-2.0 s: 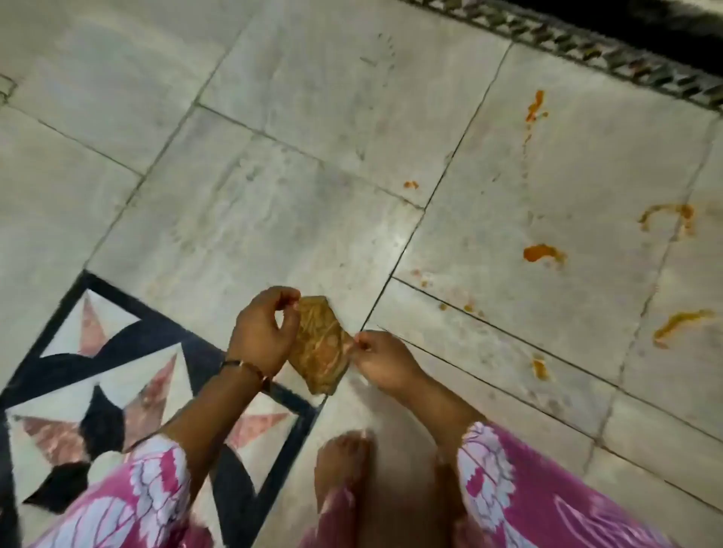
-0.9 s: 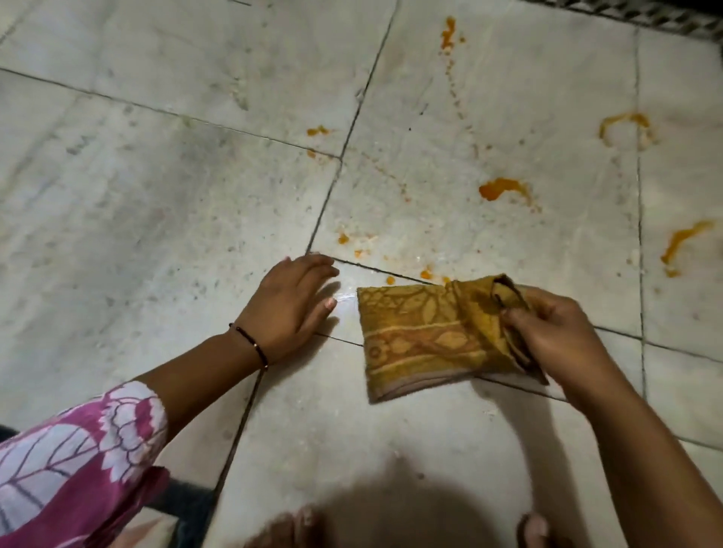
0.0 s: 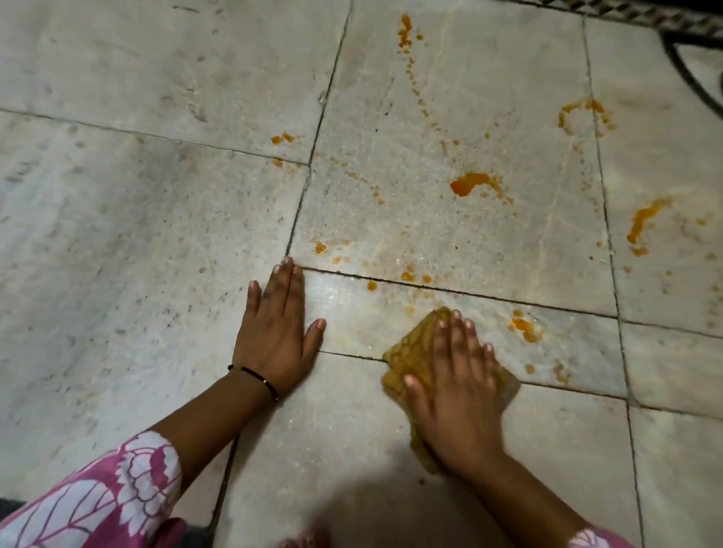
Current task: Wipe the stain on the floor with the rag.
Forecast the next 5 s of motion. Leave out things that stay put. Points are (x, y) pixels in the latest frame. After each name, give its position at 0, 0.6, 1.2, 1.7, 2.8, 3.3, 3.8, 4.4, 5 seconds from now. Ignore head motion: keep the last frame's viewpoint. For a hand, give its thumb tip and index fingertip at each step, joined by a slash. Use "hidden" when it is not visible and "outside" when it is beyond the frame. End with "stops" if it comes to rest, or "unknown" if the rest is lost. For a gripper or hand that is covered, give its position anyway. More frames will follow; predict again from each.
mustard yellow patterned rag: (441, 379) (410, 364) (395, 295) (372, 310) (445, 346) (540, 364) (540, 372) (563, 358) (522, 310)
left hand: (319, 316)/(295, 270) (318, 314)/(291, 269) (317, 315)/(292, 271) (313, 314)/(289, 271) (381, 348)/(369, 292) (386, 359)/(368, 293) stops
right hand: (402, 372)/(440, 321) (355, 393)/(371, 323) (352, 316)/(354, 259) (333, 341)/(329, 281) (402, 346)/(435, 287) (501, 334)/(546, 303) (494, 353)/(544, 309) (520, 329)/(574, 299) (475, 293)/(519, 254)

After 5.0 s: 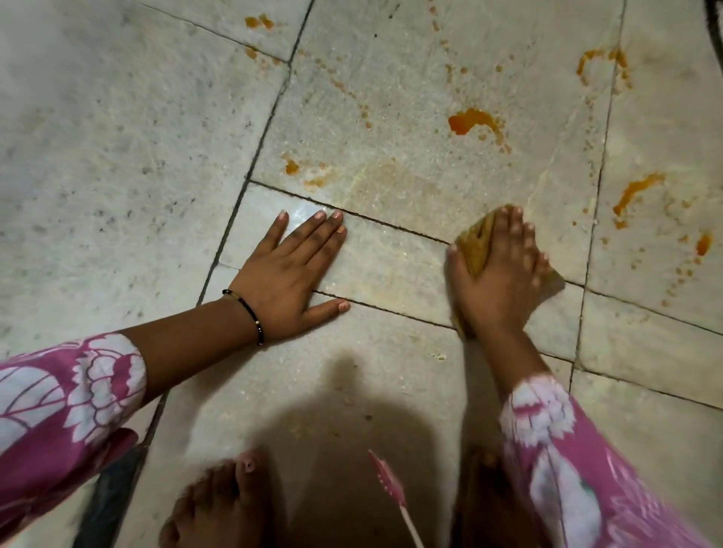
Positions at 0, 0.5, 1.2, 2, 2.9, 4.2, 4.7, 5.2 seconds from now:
mustard yellow patterned rag: (497, 266) (502, 283) (504, 317) (308, 214) (352, 234) (326, 226) (333, 266) (363, 274)
left hand: (348, 298)/(338, 226) (348, 297)/(338, 226) (341, 283)/(338, 225) (246, 222)/(229, 177) stops
right hand: (453, 243)/(506, 207) (460, 272)/(502, 225) (462, 301)/(510, 268) (272, 245)/(271, 184) (304, 248)/(324, 195) (287, 259)/(293, 188) (291, 300)/(300, 231) (317, 303)/(331, 240)

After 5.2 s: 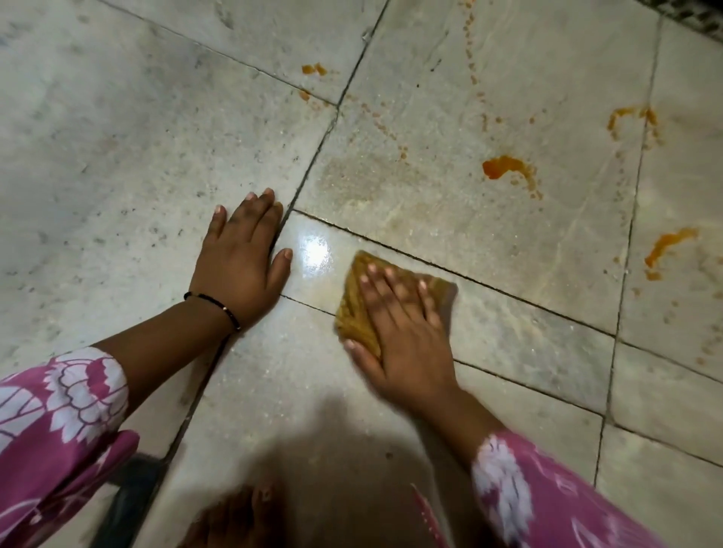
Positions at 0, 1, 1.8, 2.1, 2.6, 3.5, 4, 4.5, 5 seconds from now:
mustard yellow patterned rag: (393, 307) (414, 320) (521, 270) (436, 288) (525, 287) (460, 293) (433, 286) (396, 266) (380, 233)
left hand: (286, 247)/(275, 205) (286, 248)/(277, 206) (366, 281)/(364, 231) (366, 282)/(364, 234) (367, 281)/(364, 232) (347, 283)/(335, 230) (348, 277)/(333, 225) (347, 270)/(331, 223) (343, 266)/(328, 218)
right hand: (346, 332)/(364, 271) (366, 338)/(391, 282) (483, 277)/(514, 238) (393, 300)/(415, 257) (489, 288)/(520, 252) (425, 319)/(436, 267) (409, 325)/(408, 271) (379, 311)/(372, 257) (369, 284)/(353, 224)

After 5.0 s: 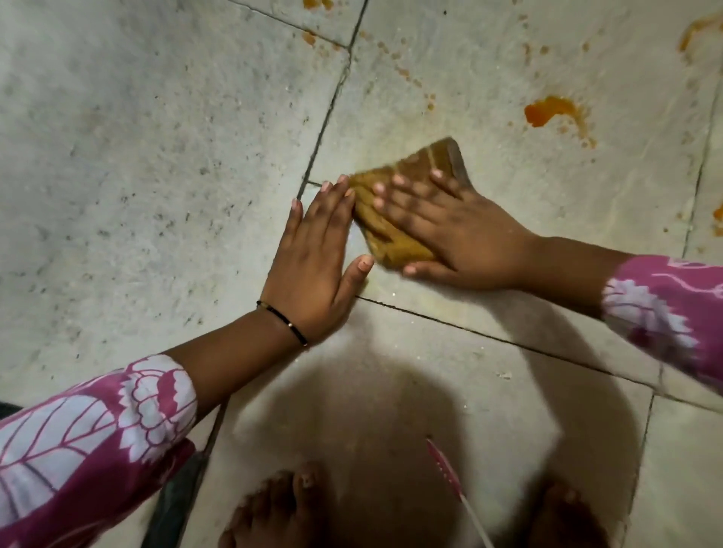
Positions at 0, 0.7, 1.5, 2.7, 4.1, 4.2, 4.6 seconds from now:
mustard yellow patterned rag: (409, 203) (582, 247) (642, 225) (630, 299) (703, 242) (708, 238) (699, 275)
left hand: (370, 247)/(349, 190) (575, 276)/(588, 198) (557, 274)/(536, 220) stops
right hand: (399, 263)/(378, 194) (539, 306)/(527, 226) (590, 245)/(619, 183) (599, 334)/(595, 278) unknown

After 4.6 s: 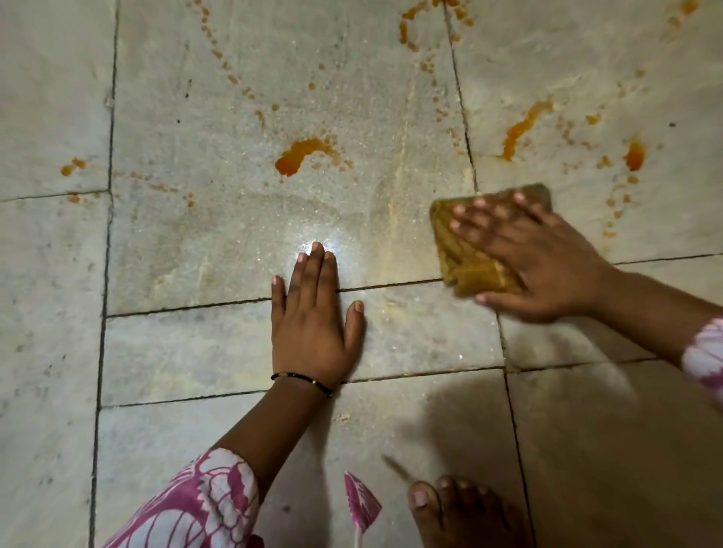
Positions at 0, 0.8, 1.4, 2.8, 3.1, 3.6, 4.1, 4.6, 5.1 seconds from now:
mustard yellow patterned rag: (491, 240) (621, 240) (582, 185) (582, 253) (531, 291) (544, 238) (548, 237) (547, 215) (561, 292)
left hand: (354, 300)/(325, 252) (461, 289)/(434, 227) (474, 270)/(452, 212) (466, 268)/(451, 215) (466, 272)/(449, 216) (464, 268)/(450, 214) (465, 269)/(450, 215) (465, 268)/(451, 216) (460, 252)/(444, 208)
right hand: (472, 294)/(454, 217) (569, 259)/(597, 203) (528, 193)/(566, 149) (560, 206)/(530, 206) (531, 274)/(502, 258) (621, 136)/(634, 146) (582, 191)/(591, 184) (702, 118)/(716, 91) (515, 332)/(499, 271)

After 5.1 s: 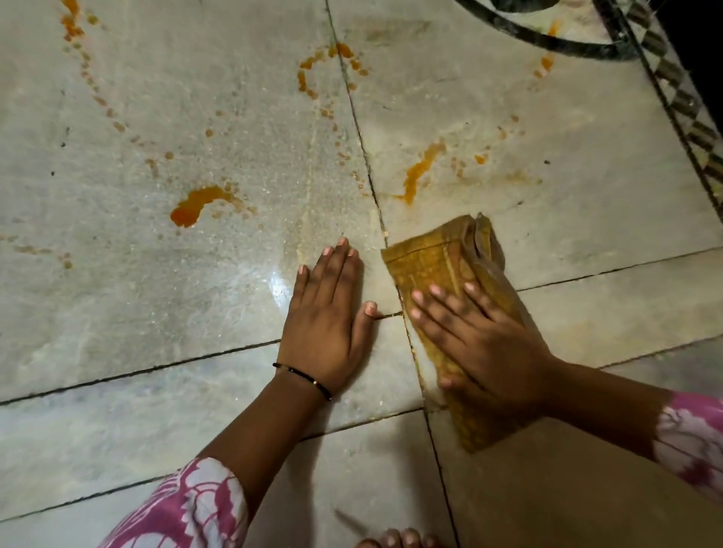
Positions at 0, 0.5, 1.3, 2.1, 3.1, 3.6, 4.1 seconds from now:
mustard yellow patterned rag: (469, 325) (501, 194) (475, 295) (472, 268) (489, 308) (490, 265) (449, 228)
left hand: (368, 296)/(352, 251) (362, 292)/(339, 249) (371, 295)/(343, 250) (374, 289)/(348, 237) (373, 286)/(328, 226) (372, 285)/(334, 228) (373, 285)/(335, 231)
right hand: (431, 371)/(413, 309) (453, 193)/(487, 149) (425, 308)/(441, 249) (437, 255)/(443, 203) (425, 311)/(417, 260) (438, 258)/(441, 205) (395, 218)/(392, 168)

